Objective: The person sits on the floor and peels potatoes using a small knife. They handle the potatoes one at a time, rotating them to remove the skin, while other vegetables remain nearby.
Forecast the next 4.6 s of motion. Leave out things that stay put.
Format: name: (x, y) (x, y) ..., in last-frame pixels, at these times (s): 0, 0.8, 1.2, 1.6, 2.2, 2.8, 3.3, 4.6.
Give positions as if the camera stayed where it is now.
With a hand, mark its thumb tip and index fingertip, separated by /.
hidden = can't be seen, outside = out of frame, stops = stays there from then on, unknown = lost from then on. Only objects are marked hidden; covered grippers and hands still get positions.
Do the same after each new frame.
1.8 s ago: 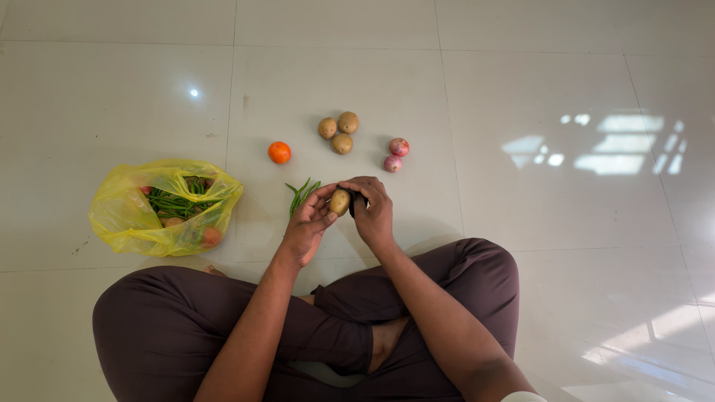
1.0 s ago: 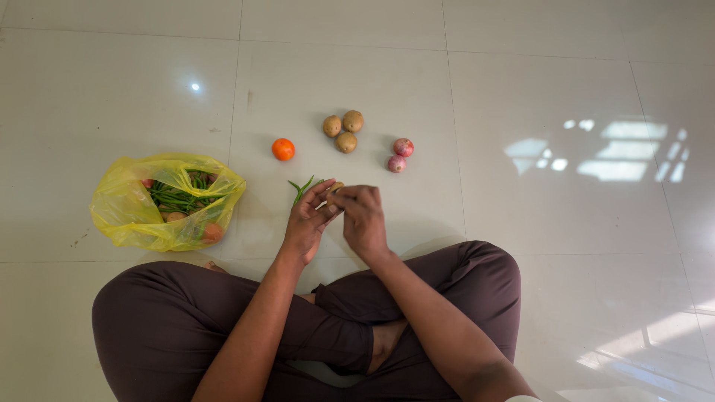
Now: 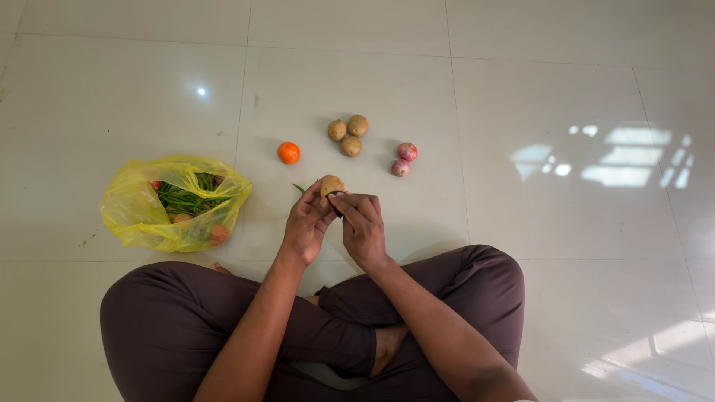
light brown potato: (332, 188) (336, 193) (343, 198) (336, 192) (343, 202) (328, 193) stops
small black scrubbing cloth: (337, 203) (346, 202) (354, 197) hidden hidden (334, 205) hidden hidden
left hand: (327, 198)/(329, 178) (342, 215)/(332, 181) (341, 207)/(335, 182) (334, 203)/(332, 181) (344, 212)/(341, 184) (325, 197)/(324, 185) (332, 202)/(327, 187) (335, 209)/(326, 182)
right hand: (346, 211)/(333, 196) (356, 206)/(343, 189) (361, 201)/(351, 180) (349, 207)/(336, 191) (353, 204)/(340, 190) (345, 215)/(332, 195) (349, 209)/(334, 190) (337, 216)/(323, 202)

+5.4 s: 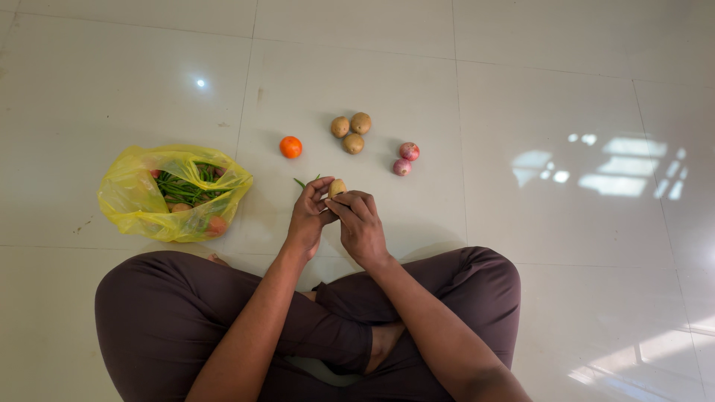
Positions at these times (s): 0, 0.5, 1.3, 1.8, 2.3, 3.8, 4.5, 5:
light brown potato: (337, 189) (347, 204) (340, 186) (347, 201) (339, 187) (334, 190) (343, 199) (339, 195)
small black scrubbing cloth: hidden (361, 200) (359, 199) (357, 198) hidden (330, 209) (354, 195) (353, 202)
left hand: (341, 211)/(332, 178) (348, 223)/(342, 177) (343, 210)/(340, 175) (346, 220)/(348, 181) (341, 209)/(335, 176) (338, 209)/(337, 176) (349, 215)/(341, 180) (341, 204)/(341, 180)
right hand: (341, 211)/(329, 200) (365, 198)/(348, 182) (345, 210)/(333, 199) (365, 199)/(348, 184) (347, 214)/(330, 202) (345, 215)/(330, 200) (362, 199)/(351, 180) (358, 199)/(350, 183)

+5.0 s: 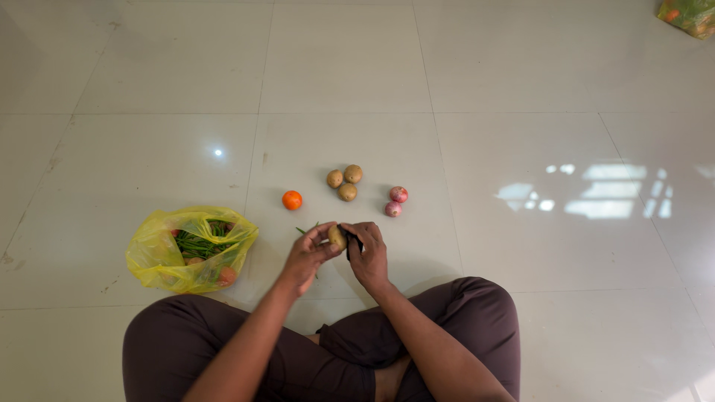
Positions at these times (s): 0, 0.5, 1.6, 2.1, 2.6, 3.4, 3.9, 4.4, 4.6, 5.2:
light brown potato: (336, 237) (347, 229) (340, 230) (339, 232) (333, 232) (339, 236) (339, 227) (322, 225) (329, 232) (337, 233)
small black scrubbing cloth: (349, 242) (357, 226) (352, 231) (348, 231) (349, 232) (350, 233) (352, 231) (329, 233) (334, 232) (347, 228)
left hand: (338, 245)/(338, 224) (345, 243)/(344, 213) (343, 243)/(340, 214) (341, 244)/(339, 217) (338, 243)/(333, 218) (344, 250)/(331, 210) (341, 239)/(335, 215) (320, 225)/(322, 219) (323, 227)/(328, 224) (337, 235)/(338, 226)
right hand: (353, 239)/(344, 225) (363, 224)/(351, 209) (358, 227)/(343, 213) (354, 230)/(339, 217) (347, 239)/(333, 226) (357, 233)/(338, 219) (358, 224)/(345, 211) (339, 238)/(326, 221) (341, 235)/(328, 215) (352, 232)/(335, 216)

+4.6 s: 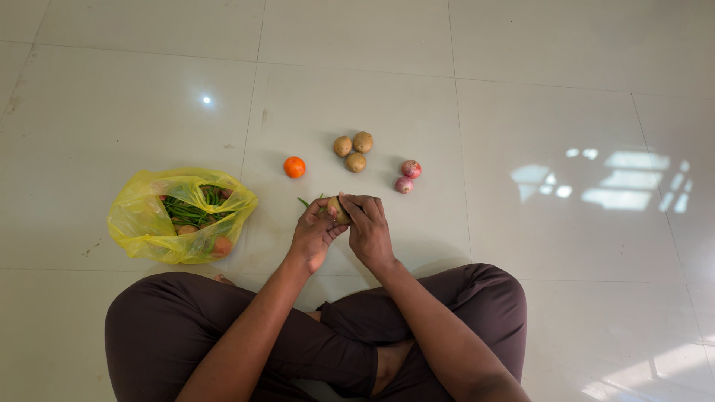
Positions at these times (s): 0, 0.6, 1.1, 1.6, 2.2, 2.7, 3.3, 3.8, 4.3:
left hand: (331, 205)/(337, 201) (346, 215)/(347, 204) (348, 218)/(344, 200) (342, 216)/(337, 197) (350, 225)/(347, 198) (349, 226)/(346, 195) (348, 224)/(345, 198) (346, 223)/(340, 195) (342, 213)/(333, 192)

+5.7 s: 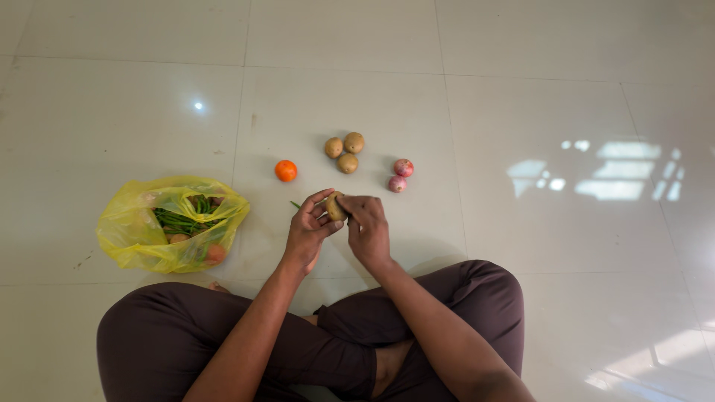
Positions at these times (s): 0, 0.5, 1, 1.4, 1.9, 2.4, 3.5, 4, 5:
light brown potato: (336, 207) (340, 210) (340, 212) (327, 202) (342, 213) (332, 206) (322, 200) (339, 213) (336, 206)
left hand: (343, 225)/(335, 192) (340, 220)/(335, 193) (342, 222)/(337, 195) (330, 209)/(325, 193) (342, 226)/(338, 197) (335, 214)/(331, 197) (327, 214)/(318, 188) (332, 222)/(340, 194) (321, 203)/(325, 192)

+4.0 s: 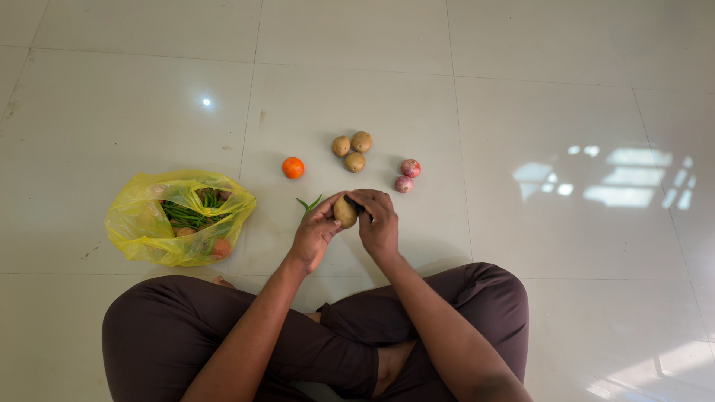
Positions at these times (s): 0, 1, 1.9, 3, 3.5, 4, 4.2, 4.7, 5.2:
light brown potato: (345, 211) (342, 204) (346, 209) (340, 204) (341, 206) (322, 195) (325, 198) stops
small black scrubbing cloth: (357, 208) (357, 209) (359, 211) (347, 211) (356, 212) (348, 223) (348, 215) (342, 218) (341, 219)
left hand: (337, 220)/(346, 193) (327, 201)/(332, 190) (344, 225)/(343, 189) (344, 219)/(339, 189) (344, 215)/(341, 192) (312, 194)/(316, 181) (319, 197)/(318, 184) (323, 199)/(320, 193) (322, 199)/(316, 197)
right hand: (365, 208)/(351, 193) (365, 206)/(355, 190) (364, 206)/(352, 190) (355, 214)/(343, 200) (363, 208)/(351, 191) (346, 216)/(336, 207) (356, 214)/(345, 195) (351, 221)/(338, 202) (350, 221)/(336, 203)

